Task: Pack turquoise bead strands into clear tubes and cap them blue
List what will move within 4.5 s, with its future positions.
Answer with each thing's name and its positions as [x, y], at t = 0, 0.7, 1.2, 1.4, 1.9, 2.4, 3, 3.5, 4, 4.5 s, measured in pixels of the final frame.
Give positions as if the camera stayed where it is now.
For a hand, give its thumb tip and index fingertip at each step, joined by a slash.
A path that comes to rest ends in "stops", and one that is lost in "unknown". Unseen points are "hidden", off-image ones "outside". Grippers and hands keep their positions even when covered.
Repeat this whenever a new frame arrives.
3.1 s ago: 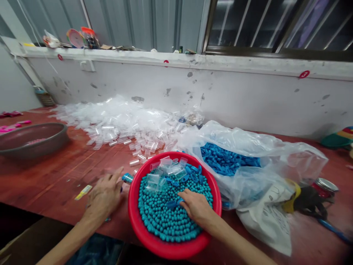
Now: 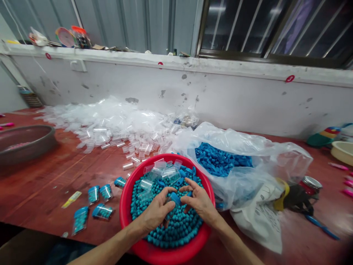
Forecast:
clear plastic tube: [170, 206] [172, 206] [170, 207] [171, 207] [120, 191] [119, 198] stops
blue cap: [175, 198] [174, 198] [171, 197] [172, 198] [125, 187] hidden hidden hidden hidden hidden
clear plastic tube: hidden hidden hidden hidden [157, 204] [160, 202] [168, 209] [166, 202] [162, 213] [160, 208]
left hand: [177, 201]/[177, 192] [177, 205]/[178, 194] [174, 201]/[174, 193] [176, 203]/[176, 197] [124, 191]/[128, 182] [163, 206]/[158, 205] [167, 218]/[165, 215] [170, 204]/[170, 198] [167, 209]/[167, 207] [169, 205]/[168, 201]
right hand: [181, 197]/[183, 177] [169, 229]/[175, 181] [165, 219]/[169, 193] [168, 222]/[169, 198] [174, 215]/[172, 194] [179, 203]/[176, 195] [182, 204]/[177, 196] [186, 189]/[181, 187] [167, 190]/[165, 191] [172, 202]/[167, 208]

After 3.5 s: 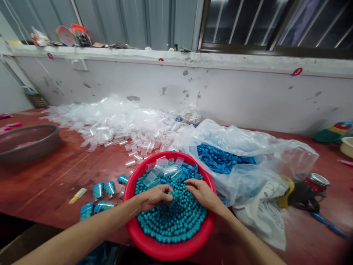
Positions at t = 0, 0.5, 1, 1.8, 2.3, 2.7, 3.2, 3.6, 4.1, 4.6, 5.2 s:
clear plastic tube: [168, 199] [163, 209] [164, 205] [165, 206] [165, 207] [167, 208] [164, 208] [165, 204] [169, 207] [115, 191] [117, 185]
blue cap: hidden hidden [170, 195] [173, 198] [172, 199] [172, 200] [169, 200] [170, 197] [170, 199] [119, 187] [116, 180]
clear plastic tube: hidden hidden hidden hidden hidden hidden hidden [166, 170] [166, 170] [166, 170] [164, 198]
left hand: [172, 201]/[172, 194] [169, 206]/[169, 204] [170, 202]/[170, 198] [166, 207]/[169, 189] [167, 206]/[170, 192] [166, 213]/[171, 193] [165, 210]/[169, 196] [167, 202]/[168, 189] [172, 202]/[174, 199] [116, 189]/[119, 179] [168, 191]/[166, 191]
right hand: [188, 186]/[182, 184] [168, 187]/[166, 188] [173, 199]/[168, 204] [174, 201]/[172, 212] [173, 203]/[172, 213] [173, 204]/[173, 215] [170, 204]/[168, 211] [172, 195]/[169, 184] [159, 228]/[165, 192] [175, 185]/[171, 176] [168, 204]/[167, 205]

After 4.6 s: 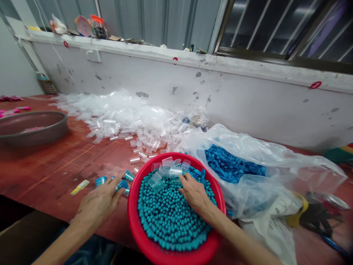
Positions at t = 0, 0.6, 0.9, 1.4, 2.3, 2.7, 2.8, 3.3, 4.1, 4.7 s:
clear plastic tube: [119, 187] [121, 181] stops
blue cap: [122, 183] [120, 175] stops
clear plastic tube: [176, 172] [173, 202] [169, 201] [192, 203] [183, 205] [177, 210] [175, 211] [175, 208] [178, 211] [179, 213]
blue cap: hidden hidden hidden hidden [184, 188] [189, 199] [189, 201] [186, 202] [183, 201] [185, 204]
left hand: [123, 186]/[126, 175] [177, 195]/[174, 194] [173, 203]/[173, 197] [201, 208]/[198, 202] [190, 202]/[185, 197] [183, 208]/[181, 200] [182, 208]/[180, 202] [178, 207]/[178, 200] [182, 215]/[183, 199] [182, 223]/[186, 200]
right hand: [183, 189]/[179, 178] [175, 208]/[174, 209] [189, 202]/[187, 197] [206, 201]/[199, 201] [198, 195]/[194, 193] [195, 200]/[191, 201] [196, 202]/[192, 202] [179, 203]/[178, 200] [188, 209]/[180, 204] [189, 211]/[188, 226]

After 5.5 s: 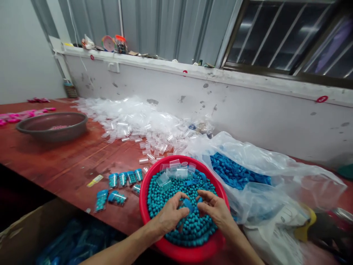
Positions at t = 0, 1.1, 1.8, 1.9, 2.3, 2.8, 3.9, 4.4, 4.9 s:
clear plastic tube: [183, 211] [146, 190] [116, 178] stops
blue cap: [188, 205] [150, 185] [122, 176] stops
clear plastic tube: hidden hidden [170, 189] [173, 200] [174, 205] [187, 205] [177, 202] [178, 204] [180, 201]
left hand: [188, 211]/[189, 202] [152, 189]/[154, 181] [169, 195]/[169, 188] [175, 200]/[175, 196] [173, 213]/[177, 208] [196, 207]/[196, 201] [185, 200]/[183, 201] [188, 197]/[185, 195] [188, 198]/[187, 194]
right hand: [195, 202]/[192, 191] [178, 221]/[177, 197] [179, 198]/[179, 196] [180, 203]/[180, 201] [193, 208]/[190, 209] [204, 193]/[202, 196] [192, 196]/[189, 193] [192, 199]/[187, 194] [190, 197]/[185, 194]

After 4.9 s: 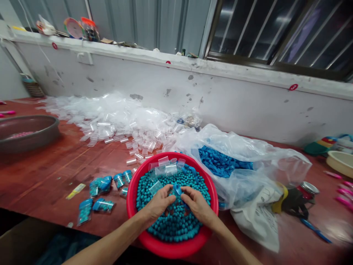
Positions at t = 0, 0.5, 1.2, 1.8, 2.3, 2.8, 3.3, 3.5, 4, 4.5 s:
clear plastic tube: [172, 199] [174, 202] [170, 200] [171, 198] [174, 201] [137, 184] [84, 214] stops
blue cap: [177, 189] [179, 195] [174, 192] [174, 190] [176, 192] [142, 179] [78, 209] stops
clear plastic tube: [156, 188] [156, 188] [156, 188] [156, 188] [156, 188] [156, 188] [156, 186] [161, 194] [181, 204] [175, 195]
blue cap: hidden hidden hidden hidden hidden hidden hidden hidden [192, 174] [190, 191]
left hand: [179, 196]/[178, 191] [180, 201]/[181, 190] [176, 197]/[178, 190] [176, 196]/[177, 183] [177, 199]/[181, 192] [142, 182]/[144, 173] [154, 190]/[155, 185] [160, 195]/[160, 193] [189, 198]/[188, 199] [183, 193]/[183, 193]
right hand: [181, 194]/[176, 192] [183, 198]/[188, 207] [179, 195]/[183, 206] [170, 217]/[177, 183] [172, 214]/[174, 195] [173, 214]/[173, 191] [160, 191]/[155, 192] [177, 189]/[174, 184] [194, 182]/[190, 178] [187, 193]/[187, 190]

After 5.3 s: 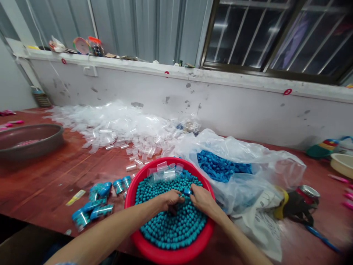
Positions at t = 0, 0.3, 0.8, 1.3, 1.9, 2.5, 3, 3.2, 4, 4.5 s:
clear plastic tube: [176, 202] [178, 197] [172, 202] [171, 205] [170, 206] [172, 208] [137, 193] [132, 194] [116, 198] [116, 198]
blue cap: [187, 192] [187, 189] [177, 192] [175, 197] [174, 199] [173, 199] [141, 188] [135, 190] [112, 196] [112, 196]
clear plastic tube: hidden hidden hidden hidden hidden hidden hidden hidden [161, 180] [180, 198]
left hand: [184, 200]/[184, 199] [182, 193]/[183, 191] [178, 198]/[178, 198] [176, 201]/[177, 191] [175, 200]/[176, 192] [176, 204]/[178, 198] [141, 191]/[144, 183] [131, 182]/[131, 181] [155, 189]/[161, 186] [188, 194]/[188, 194]
right hand: [193, 194]/[190, 194] [191, 187]/[187, 189] [182, 192]/[180, 199] [179, 197]/[182, 207] [181, 197]/[179, 186] [168, 222]/[171, 201] [173, 213]/[176, 189] [178, 211]/[175, 200] [191, 189]/[188, 185] [186, 179]/[184, 173]

